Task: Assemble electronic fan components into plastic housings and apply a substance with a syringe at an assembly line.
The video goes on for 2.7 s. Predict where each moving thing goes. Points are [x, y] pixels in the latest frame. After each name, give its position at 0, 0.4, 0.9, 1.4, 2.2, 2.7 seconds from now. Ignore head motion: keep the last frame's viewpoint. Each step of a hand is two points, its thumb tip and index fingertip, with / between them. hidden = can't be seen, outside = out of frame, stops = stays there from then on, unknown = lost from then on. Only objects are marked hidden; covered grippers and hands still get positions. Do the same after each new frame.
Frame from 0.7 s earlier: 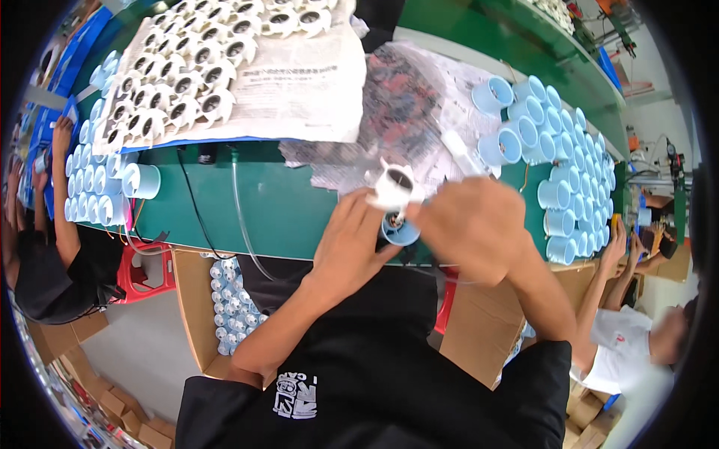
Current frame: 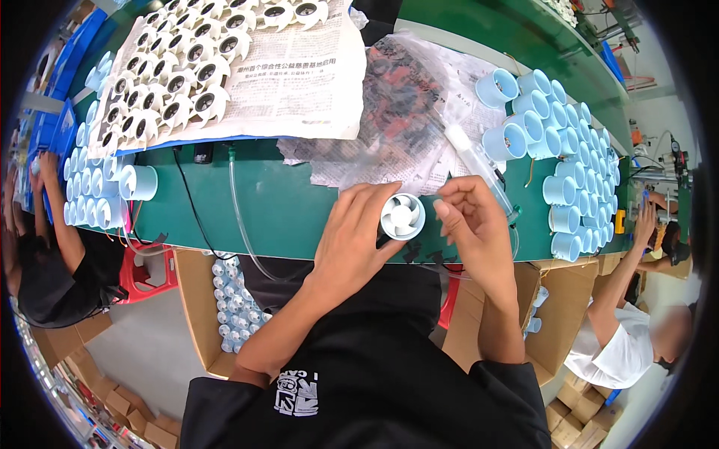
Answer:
light blue plastic fan housing: [402, 218] [397, 212] [271, 198] hidden hidden hidden
light blue plastic fan housing: hidden hidden hidden hidden [527, 229] [497, 182]
left hand: [396, 238]/[396, 184] [395, 233]/[393, 180] [287, 213]/[223, 159] [80, 135]/[73, 124] [463, 263]/[497, 203] [497, 210]/[491, 164]
right hand: [433, 208]/[435, 205] [441, 201]/[451, 226] [468, 209]/[462, 235] [427, 219]/[432, 236] [513, 248]/[519, 252] [497, 220]/[484, 195]

